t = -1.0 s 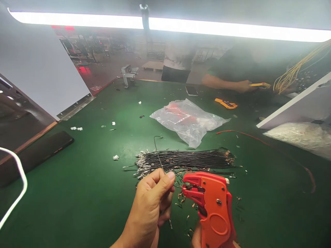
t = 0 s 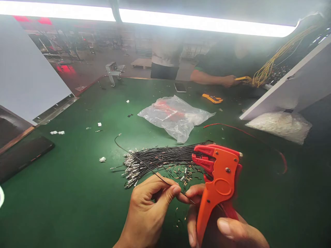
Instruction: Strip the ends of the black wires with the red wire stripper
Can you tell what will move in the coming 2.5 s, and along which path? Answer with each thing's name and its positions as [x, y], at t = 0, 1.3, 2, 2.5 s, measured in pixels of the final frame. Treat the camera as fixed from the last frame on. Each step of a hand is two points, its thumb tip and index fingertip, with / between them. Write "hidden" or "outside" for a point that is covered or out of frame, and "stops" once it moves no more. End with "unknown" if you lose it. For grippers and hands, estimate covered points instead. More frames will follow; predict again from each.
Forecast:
red wire stripper: [220, 183] [208, 184] [217, 193] [208, 188]
single black wire: [155, 174] [161, 177] [152, 178] [151, 185]
left hand: [178, 184]/[186, 194] [176, 186]/[181, 201] [173, 182]/[179, 189] [177, 184]/[181, 182]
right hand: [224, 227]/[191, 194] [207, 221]/[187, 207] [211, 232]/[187, 201] [211, 229]/[185, 189]

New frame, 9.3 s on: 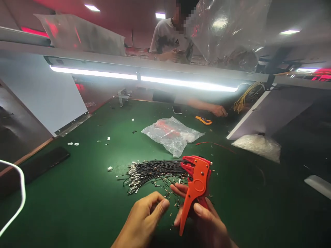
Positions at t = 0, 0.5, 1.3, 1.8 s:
red wire stripper: [198, 184] [194, 185] [188, 188] [188, 195]
single black wire: [154, 183] [156, 171] [131, 171] [134, 168]
left hand: [172, 193]/[165, 210] [172, 175]/[168, 184] [152, 168]/[152, 172] [154, 169]/[153, 173]
right hand: [195, 204]/[181, 187] [192, 206]/[178, 189] [199, 247]/[180, 222] [188, 222]/[172, 205]

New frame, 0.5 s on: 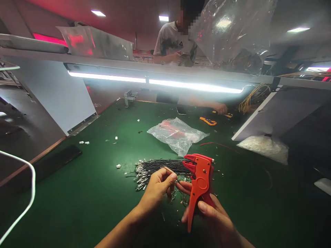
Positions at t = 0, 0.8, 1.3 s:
red wire stripper: [201, 181] [195, 184] [195, 191]
single black wire: [164, 168] [142, 167] [145, 163]
left hand: [180, 172]/[176, 181] [161, 165]/[161, 168] [163, 165]/[162, 169]
right hand: [199, 201]/[185, 186] [207, 237]/[188, 216] [196, 215]/[179, 200]

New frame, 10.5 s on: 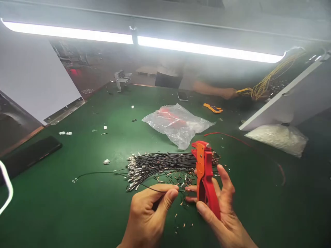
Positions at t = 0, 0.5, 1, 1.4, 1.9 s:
red wire stripper: [205, 176] [204, 175] [197, 171] [213, 165] [195, 171]
single black wire: [142, 185] [183, 204] [186, 207] [184, 204] [181, 200]
left hand: [173, 191]/[180, 190] [182, 208]/[188, 202] [184, 211]/[189, 210] [180, 211]/[185, 212] [180, 208]/[187, 205]
right hand: [207, 197]/[219, 168] [198, 201]/[191, 201] [193, 197]/[185, 197] [201, 182]/[197, 182] [191, 203]/[183, 198]

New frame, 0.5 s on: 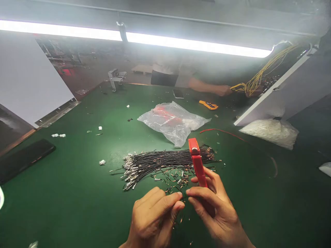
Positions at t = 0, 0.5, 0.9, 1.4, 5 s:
red wire stripper: [199, 171] [193, 167] [208, 161] [190, 167] [186, 186]
left hand: [177, 204]/[182, 198] [179, 207]/[184, 205] [176, 207]/[180, 208] [175, 204]/[182, 201] [165, 205]/[169, 216]
right hand: [193, 196]/[186, 197] [189, 193]/[181, 193] [197, 178]/[192, 178] [187, 199]/[178, 194] [197, 228]/[179, 229]

